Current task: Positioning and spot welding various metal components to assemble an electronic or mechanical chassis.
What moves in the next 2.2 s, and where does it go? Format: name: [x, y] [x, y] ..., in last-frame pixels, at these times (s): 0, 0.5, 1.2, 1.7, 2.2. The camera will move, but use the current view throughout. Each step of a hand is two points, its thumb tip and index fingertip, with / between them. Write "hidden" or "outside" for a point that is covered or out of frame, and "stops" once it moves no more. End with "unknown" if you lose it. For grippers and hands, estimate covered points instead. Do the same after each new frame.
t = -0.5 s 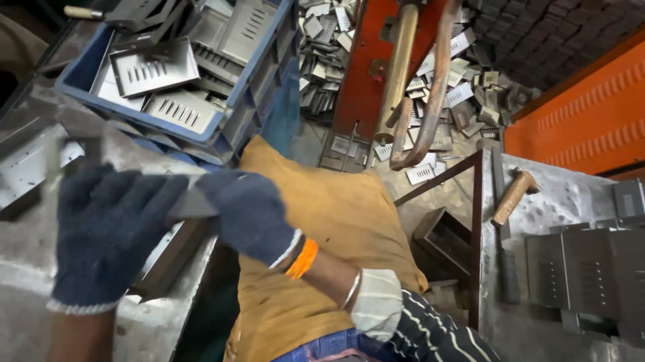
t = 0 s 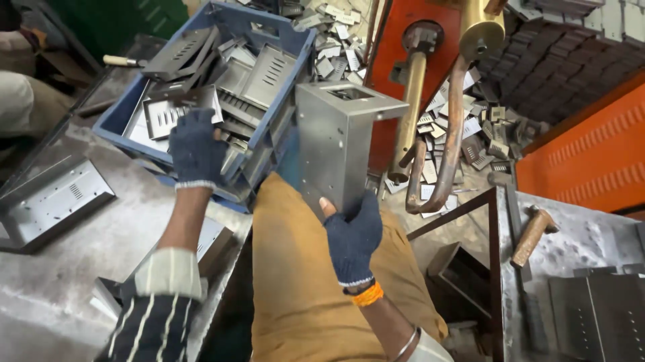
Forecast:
large folded metal chassis: [338, 146] [325, 166] [625, 183] [466, 207] [465, 217]
small slotted metal panel: [181, 113] [201, 121] [341, 247] [351, 200] [384, 235]
left hand: [219, 133]/[216, 114] [217, 130]/[214, 133] [331, 215]/[348, 221] [336, 209]/[368, 216] [365, 214]/[385, 220]
right hand: [323, 199]/[349, 197] [326, 204]/[352, 207] [613, 221]/[619, 189] [468, 247]/[464, 228] [449, 261]/[455, 240]

